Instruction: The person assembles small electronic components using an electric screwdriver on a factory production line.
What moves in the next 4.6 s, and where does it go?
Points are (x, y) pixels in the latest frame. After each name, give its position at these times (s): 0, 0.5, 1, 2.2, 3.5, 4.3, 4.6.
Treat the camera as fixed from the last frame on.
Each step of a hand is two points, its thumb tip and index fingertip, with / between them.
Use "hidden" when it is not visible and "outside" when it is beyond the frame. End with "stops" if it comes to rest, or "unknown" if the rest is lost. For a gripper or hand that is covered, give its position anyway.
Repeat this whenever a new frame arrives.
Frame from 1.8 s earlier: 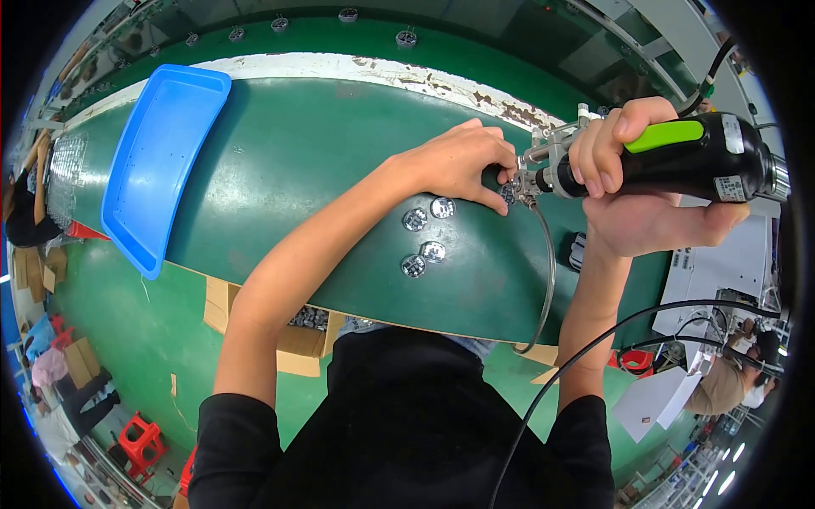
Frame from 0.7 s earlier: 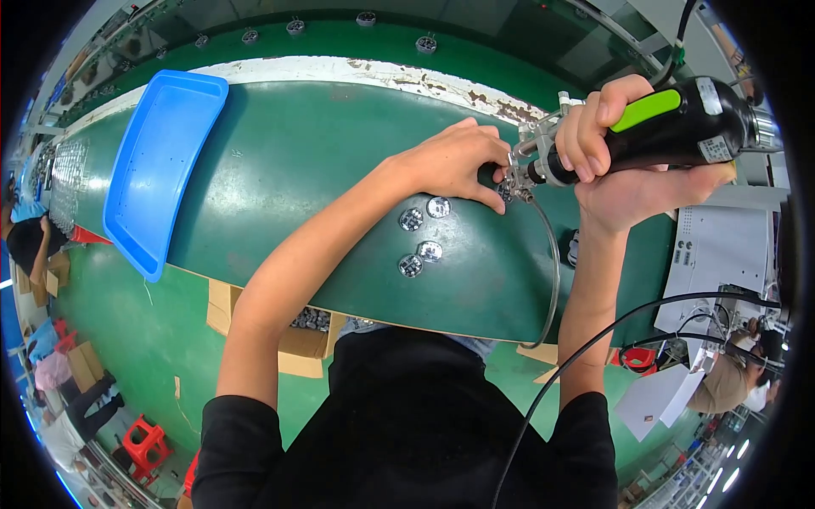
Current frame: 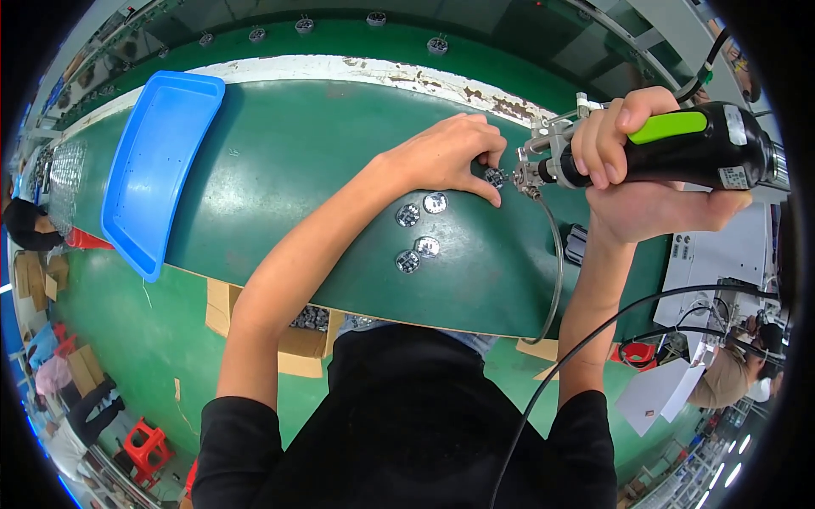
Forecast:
black and green electric screwdriver: (665, 149) (655, 145) (645, 128) (701, 161) (641, 121) (681, 170) (660, 143)
small round electronic component: (495, 178) (493, 178) (495, 177) (460, 210) stops
small round electronic component: (437, 46) (437, 46) (437, 46) (501, 105) (503, 180) stops
left hand: (492, 200)/(483, 164) (492, 200)/(483, 164) (494, 200)/(482, 165) (497, 116)/(493, 96) (486, 192)/(491, 171) (483, 186)/(485, 160) (487, 187)/(486, 160)
right hand: (753, 207)/(626, 108) (747, 212)/(620, 113) (743, 182)/(601, 100) (777, 219)/(664, 112) (737, 199)/(595, 82) (769, 259)/(656, 113) (754, 210)/(607, 91)

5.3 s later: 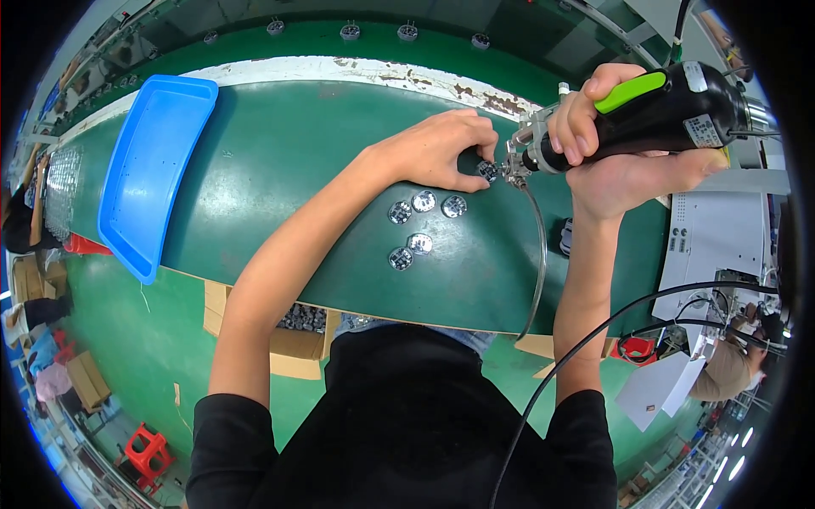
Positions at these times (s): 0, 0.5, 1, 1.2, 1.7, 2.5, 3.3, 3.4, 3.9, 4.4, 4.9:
black and green electric screwdriver: (633, 118) (681, 163) (682, 168) (684, 168) (671, 154) (675, 159) (671, 156) (666, 150) (646, 121) (637, 118) (636, 111)
left hand: (482, 184)/(480, 158) (484, 184)/(483, 159) (498, 182)/(508, 176) (498, 182)/(508, 176) (492, 186)/(500, 178) (493, 185)/(499, 179) (492, 184)/(503, 164) (492, 182)/(504, 159) (488, 185)/(498, 163) (487, 185)/(495, 162) (484, 184)/(491, 162)
right hand: (739, 177)/(582, 73) (770, 247)/(688, 127) (772, 228)/(715, 167) (771, 231)/(710, 162) (768, 228)/(706, 152) (770, 261)/(689, 143) (770, 244)/(676, 119) (764, 237)/(665, 112) (746, 197)/(622, 85) (740, 192)/(610, 85) (741, 183)/(611, 80)

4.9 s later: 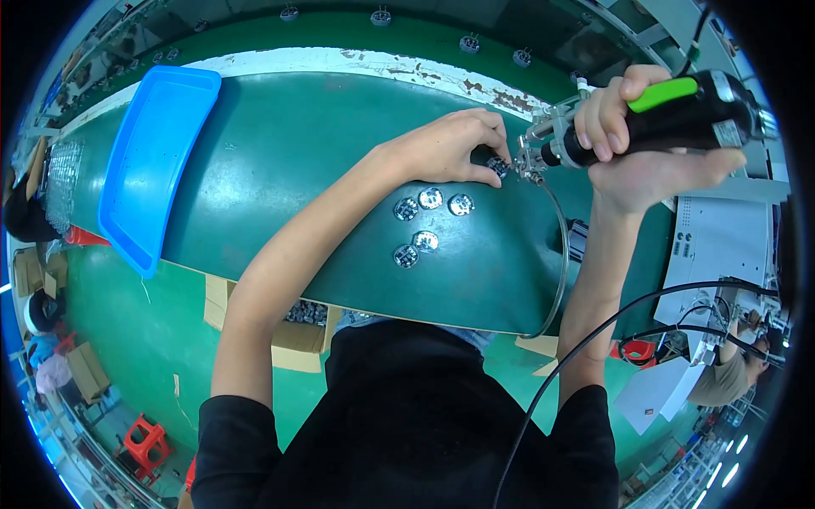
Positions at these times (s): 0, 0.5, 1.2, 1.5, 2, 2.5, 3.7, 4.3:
black and green electric screwdriver: (656, 121) (718, 167) (690, 157) (664, 136) (651, 121) (715, 173) (659, 131) (673, 136)
small round electronic component: (498, 165) (452, 209) stops
small round electronic component: (470, 43) (470, 43) (505, 176) (504, 176) (505, 176) (506, 173) (499, 171) (498, 169)
left hand: (496, 183)/(504, 161) (486, 73)/(471, 51) (493, 195)/(500, 172) (495, 196)/(496, 169) (496, 198)/(493, 168) (497, 194)/(495, 161) stops

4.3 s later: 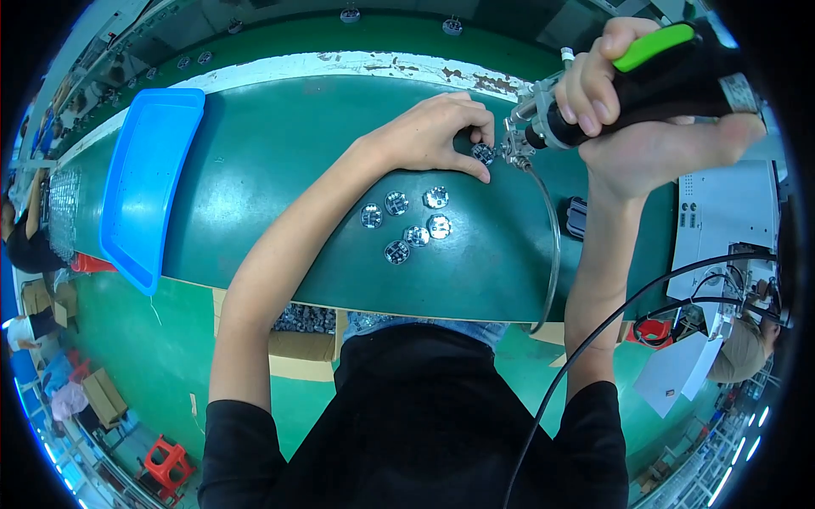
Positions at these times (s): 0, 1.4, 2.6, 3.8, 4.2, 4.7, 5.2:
black and green electric screwdriver: (652, 84) (659, 87) (607, 46) (684, 81) (650, 79) (631, 72) (622, 56)
small round electronic component: (483, 153) (489, 154) (483, 153) (461, 178) stops
small round electronic component: (350, 15) (350, 15) (350, 15) (512, 125) (496, 154) stops
left hand: (482, 179)/(477, 142) (484, 174)/(492, 150) (488, 176)/(480, 145) (491, 142)/(498, 119) (485, 180)/(491, 154) (484, 178)/(494, 152) (479, 175)/(491, 157)
right hand: (760, 179)/(611, 48) (760, 166)/(619, 53) (704, 48)/(588, 43) unknown

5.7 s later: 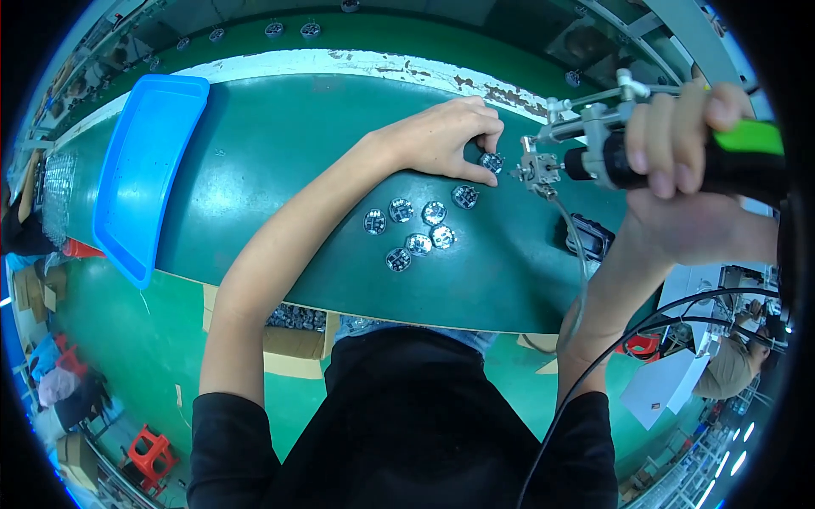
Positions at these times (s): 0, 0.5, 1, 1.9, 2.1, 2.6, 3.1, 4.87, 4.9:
black and green electric screwdriver: (707, 158) (662, 109) (653, 104) (694, 143) (690, 130) (703, 136) (675, 118) (679, 142) (676, 138)
small round electronic component: (492, 163) (488, 162) (491, 162) (471, 203) stops
small round electronic component: (309, 31) (309, 31) (309, 31) (309, 31) (309, 31) (484, 81) (510, 168) (502, 163) (502, 163)
left hand: (490, 181)/(482, 149) (489, 179)/(477, 148) (491, 180)/(478, 149) (450, 162)/(462, 121) (383, 42)/(360, 16) (460, 96)/(459, 76) (494, 185)/(494, 161) (498, 184)/(488, 149) (498, 184)/(488, 149)

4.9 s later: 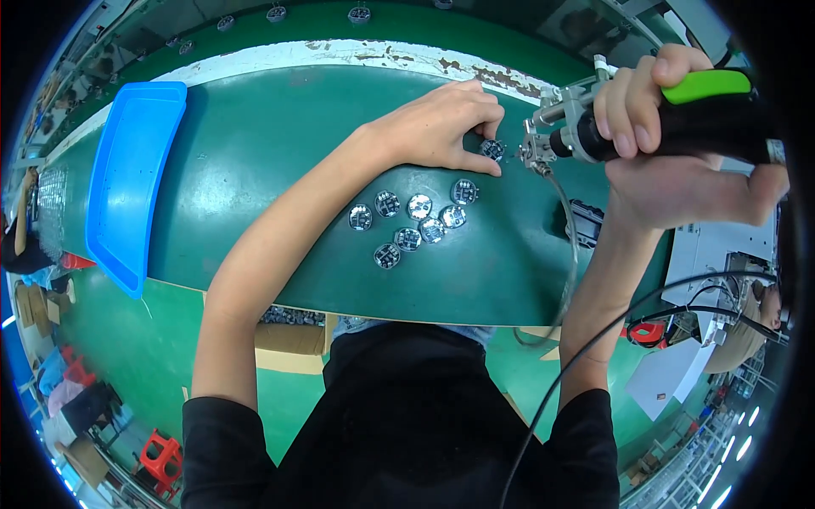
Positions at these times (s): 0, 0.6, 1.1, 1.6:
black and green electric screwdriver: (688, 120) (669, 99) (664, 95) (647, 71)

